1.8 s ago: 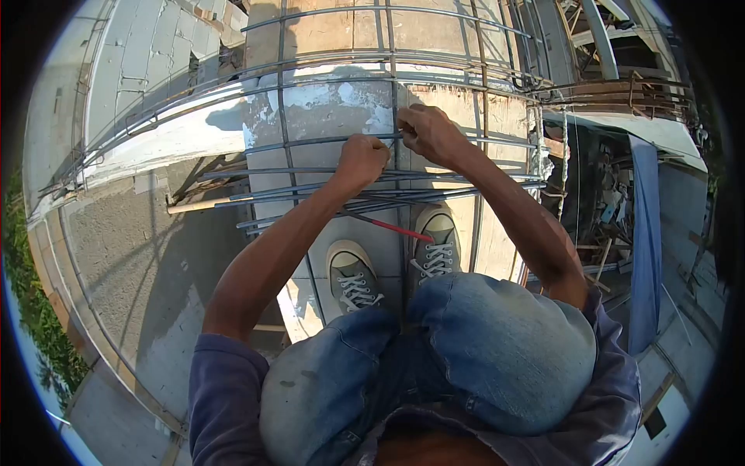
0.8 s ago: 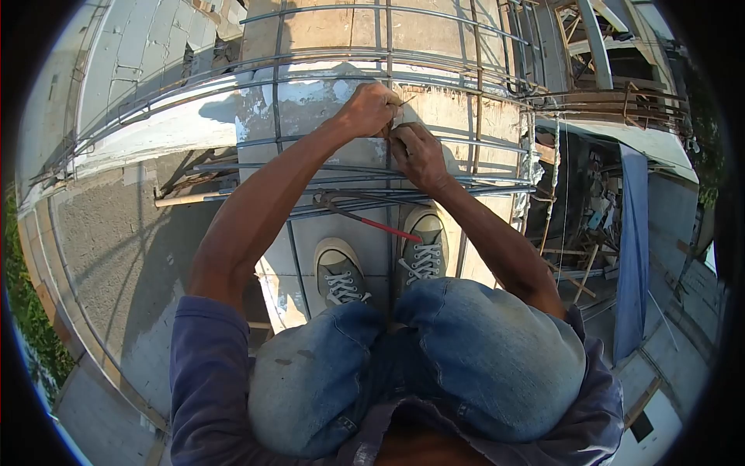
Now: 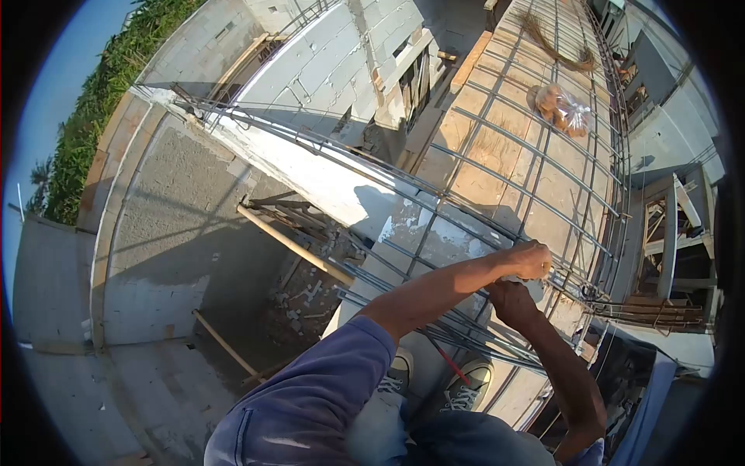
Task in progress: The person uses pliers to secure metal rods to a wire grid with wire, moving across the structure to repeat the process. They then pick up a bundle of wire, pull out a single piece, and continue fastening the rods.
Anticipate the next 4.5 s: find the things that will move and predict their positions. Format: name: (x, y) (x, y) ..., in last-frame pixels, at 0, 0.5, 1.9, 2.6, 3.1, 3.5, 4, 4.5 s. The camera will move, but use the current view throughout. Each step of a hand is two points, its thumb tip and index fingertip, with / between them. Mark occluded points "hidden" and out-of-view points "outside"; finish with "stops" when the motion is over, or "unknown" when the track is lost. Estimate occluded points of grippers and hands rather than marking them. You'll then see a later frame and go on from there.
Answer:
red-handled pliers: (445, 355) (445, 355) (569, 298) (515, 305) (507, 300) stops
short piece of tie wire: (520, 280) (465, 275) (465, 301) (493, 302) (495, 303) (496, 302) (492, 301) (489, 302)
left hand: (539, 273)/(543, 276) (465, 266)/(469, 265) (457, 303)/(462, 298) (489, 315)/(487, 317) (495, 315)/(496, 315) stops
right hand: (498, 298)/(487, 284) (468, 335)/(480, 319) (585, 328)/(579, 313) (550, 319)/(532, 315) (541, 314)/(523, 310) (538, 321)/(527, 314) (544, 317)/(525, 313) (531, 313)/(528, 306)

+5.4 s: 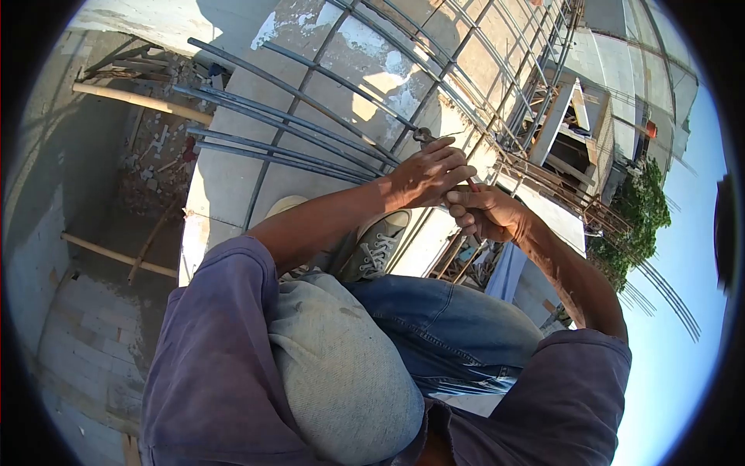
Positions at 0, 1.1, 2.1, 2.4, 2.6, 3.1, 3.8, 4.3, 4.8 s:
red-handled pliers: (452, 170) (462, 165) (461, 168) (459, 160) (461, 164) (470, 163) (466, 177) (417, 185) (395, 194)
left hand: (461, 190)/(475, 172) (468, 176)/(465, 174) (474, 186)/(468, 179) (471, 182)/(467, 176) (478, 178)/(475, 170) (471, 181)/(473, 174) (478, 180)/(501, 152) (396, 153)/(395, 137) (407, 144)/(402, 135)
right hand: (453, 194)/(453, 200) (485, 190)/(492, 178) (469, 207)/(479, 211) (490, 188)/(492, 189) (467, 190)/(488, 209) (492, 187)/(494, 185) (473, 201)/(469, 206) (429, 221)/(413, 204) (409, 237)/(404, 217)

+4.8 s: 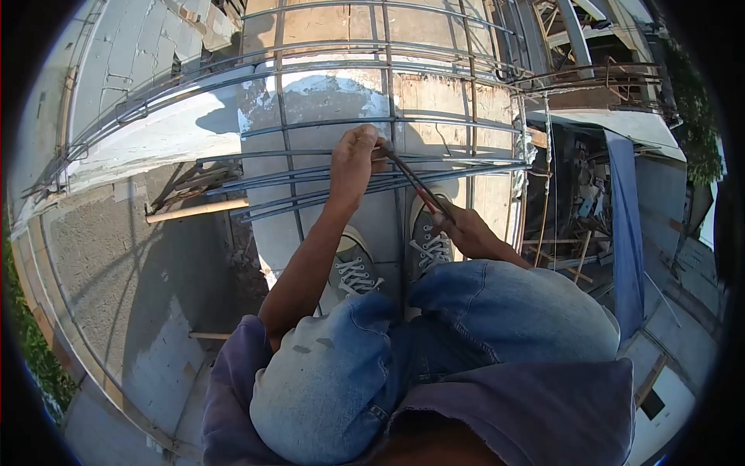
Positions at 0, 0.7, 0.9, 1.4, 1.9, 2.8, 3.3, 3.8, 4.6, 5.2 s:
red-handled pliers: (413, 183) (396, 180) stops
short piece of tie wire: hidden (431, 133) (449, 128) (456, 159) (465, 146) (477, 127) stops
left hand: (378, 138)/(378, 132) (343, 179)/(341, 176) (350, 177)/(334, 164) (442, 147)/(441, 142) (464, 135)/(463, 136) (462, 127)/(467, 131) (462, 121)/(464, 89) (468, 127)/(473, 93) stops
right hand: (434, 215)/(428, 199) (444, 142)/(447, 140) (451, 136)/(449, 135) (472, 159)/(469, 161) (495, 117)/(492, 115) (483, 125)/(483, 122) (484, 117)/(481, 120) (484, 123)/(482, 123) (491, 122)/(493, 120) (484, 125)/(487, 124)

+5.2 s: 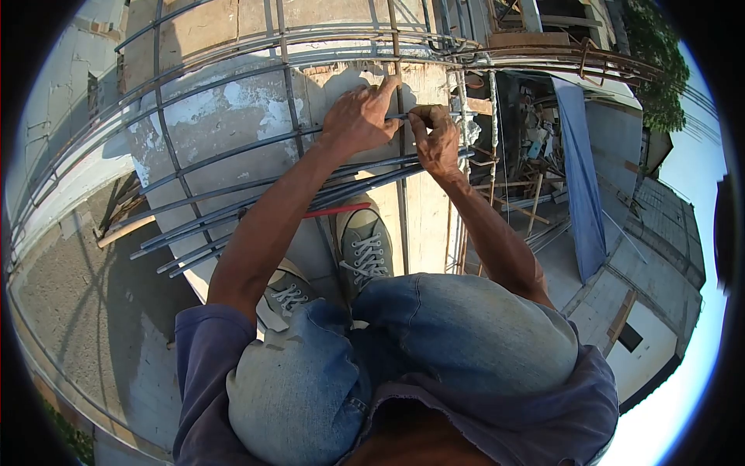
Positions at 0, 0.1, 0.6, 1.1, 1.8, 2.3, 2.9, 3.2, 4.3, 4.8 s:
red-handled pliers: (312, 212) (312, 212) (312, 212) (312, 212) (312, 212) (301, 215) (410, 203) (459, 150) (431, 136) (432, 134)
left hand: (395, 120)/(394, 81) (396, 120)/(394, 82) (393, 118)/(382, 82) (394, 123)/(385, 94) (400, 120)/(399, 100) (399, 125)/(392, 97) (401, 123)/(395, 100) (396, 120)/(394, 99) (395, 120)/(396, 104) (393, 120)/(394, 106)
right hand: (413, 118)/(417, 115) (413, 120)/(417, 118) (415, 129)/(409, 121) (417, 125)/(401, 120) (371, 203)/(362, 183) (339, 214)/(324, 206) (435, 253)/(432, 240) (489, 187)/(483, 178) (477, 167)/(457, 152) (480, 172)/(460, 154)

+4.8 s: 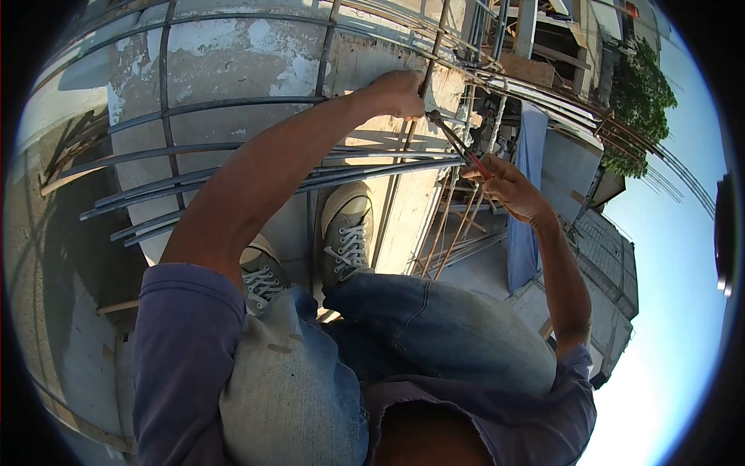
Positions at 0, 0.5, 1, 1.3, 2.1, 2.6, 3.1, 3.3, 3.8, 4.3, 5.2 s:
red-handled pliers: (459, 142) (461, 140) (463, 138) (465, 157) (464, 163) (471, 166) (473, 161) (479, 157) stops
left hand: (414, 115)/(415, 101) (411, 114)/(415, 100) (412, 113)/(417, 96) (452, 168)/(473, 154) (467, 163)/(469, 155) (468, 175)/(472, 156) (473, 169)/(477, 144) (476, 168)/(480, 140) (482, 157)/(477, 132) (480, 152)/(478, 133) (478, 158)/(481, 135)
right hand: (486, 187)/(468, 165) (489, 171)/(482, 163) (480, 167)/(483, 178) (471, 177)/(469, 188) (475, 175)/(475, 202) (485, 181)/(476, 166) (487, 165)/(473, 159) (493, 154)/(479, 151) (489, 159)/(489, 166) (488, 154)/(508, 173) (488, 152)/(486, 170)

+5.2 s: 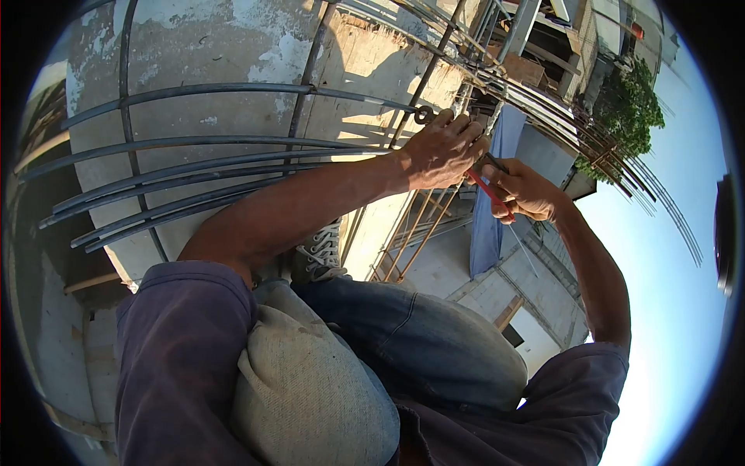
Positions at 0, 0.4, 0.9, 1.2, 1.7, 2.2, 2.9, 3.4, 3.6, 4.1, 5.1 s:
red-handled pliers: (473, 163) (473, 149) (469, 158) (460, 158) (459, 163) (455, 157) (417, 181) (433, 170) (424, 170) (411, 96) (410, 96)
left hand: (469, 167)/(477, 145) (474, 156)/(464, 152) (469, 163)/(465, 155) (467, 178)/(463, 170) (467, 173)/(471, 167) (457, 178)/(456, 168) (398, 182)/(431, 158) (294, 167)/(283, 143) (296, 170)/(283, 147) (292, 174)/(277, 147) (266, 201)/(270, 170)
right hand: (485, 168)/(477, 183) (493, 180)/(499, 175) (475, 180)/(481, 200) (467, 195)/(468, 208) (456, 195)/(457, 209) (469, 191)/(477, 191) (415, 227)/(396, 194) (427, 210)/(423, 186) (423, 211)/(416, 189) (414, 154)/(449, 124) (360, 192)/(376, 165)

